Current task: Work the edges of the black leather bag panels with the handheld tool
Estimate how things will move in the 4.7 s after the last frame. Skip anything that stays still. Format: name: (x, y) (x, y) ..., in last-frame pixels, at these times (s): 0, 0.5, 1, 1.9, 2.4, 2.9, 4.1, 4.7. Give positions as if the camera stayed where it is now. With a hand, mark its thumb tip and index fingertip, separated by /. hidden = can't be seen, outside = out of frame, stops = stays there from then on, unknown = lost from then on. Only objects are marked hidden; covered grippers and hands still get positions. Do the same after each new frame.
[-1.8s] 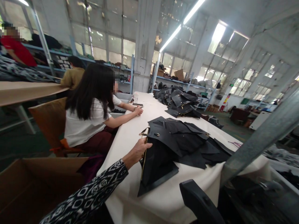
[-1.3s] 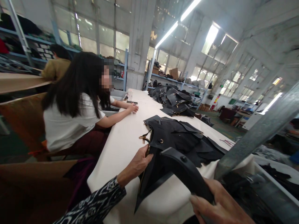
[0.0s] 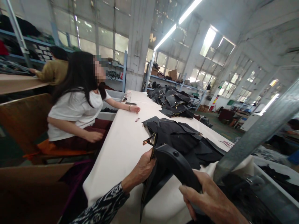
black leather bag panel with gold clasp: (157, 168) (151, 128) (146, 159) (144, 159) (147, 157) (144, 154) (147, 161) (145, 163)
black handheld tool with curved nozzle: (180, 168) (198, 182) outside (186, 184) hidden hidden (188, 170) (188, 159)
left hand: (158, 157)/(164, 153) (146, 132)/(157, 126) (147, 184)/(158, 180) (143, 186)/(153, 178) (136, 154)/(135, 154) (132, 149)/(127, 152) (138, 154)/(133, 158) (166, 160)/(165, 152)
right hand: (178, 185)/(183, 193) (199, 206)/outside outside (184, 199)/(193, 215) unknown

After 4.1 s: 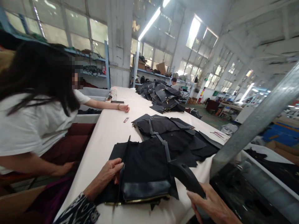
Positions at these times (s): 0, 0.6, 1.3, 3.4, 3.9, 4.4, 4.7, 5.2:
black leather bag panel with gold clasp: (139, 171) (138, 171) (138, 169) (136, 172) (136, 168) (133, 185) (135, 186) (136, 186)
black handheld tool with curved nozzle: (188, 178) (186, 163) (177, 147) hidden hidden (190, 182) (177, 164) (195, 175)
left hand: (127, 164)/(121, 169) (161, 163)/(160, 154) (161, 163)/(159, 154) (157, 164)/(157, 172) (107, 189)/(107, 170) (113, 184)/(116, 184) (117, 185)/(117, 191) (126, 180)/(124, 195)
right hand: (186, 189)/(193, 202) (183, 169)/(189, 179) (172, 149)/(176, 157) unknown

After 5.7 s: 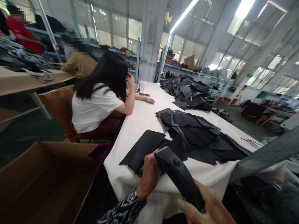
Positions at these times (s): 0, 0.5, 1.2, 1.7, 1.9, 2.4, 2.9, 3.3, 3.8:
black leather bag panel with gold clasp: (152, 152) (159, 153) (161, 147) (159, 148) (156, 148) (150, 154) stops
black handheld tool with curved nozzle: (216, 162) (220, 161) (204, 173) (214, 180) (204, 172) (192, 159) (191, 154) (195, 154) (194, 157)
left hand: (162, 155)/(162, 166) (158, 152)/(152, 164) (155, 139)/(149, 146) (171, 159)/(175, 158) (168, 161)/(174, 157) (168, 164)/(173, 158) (168, 165)/(174, 157) (168, 165)/(174, 158) (167, 162)/(173, 157)

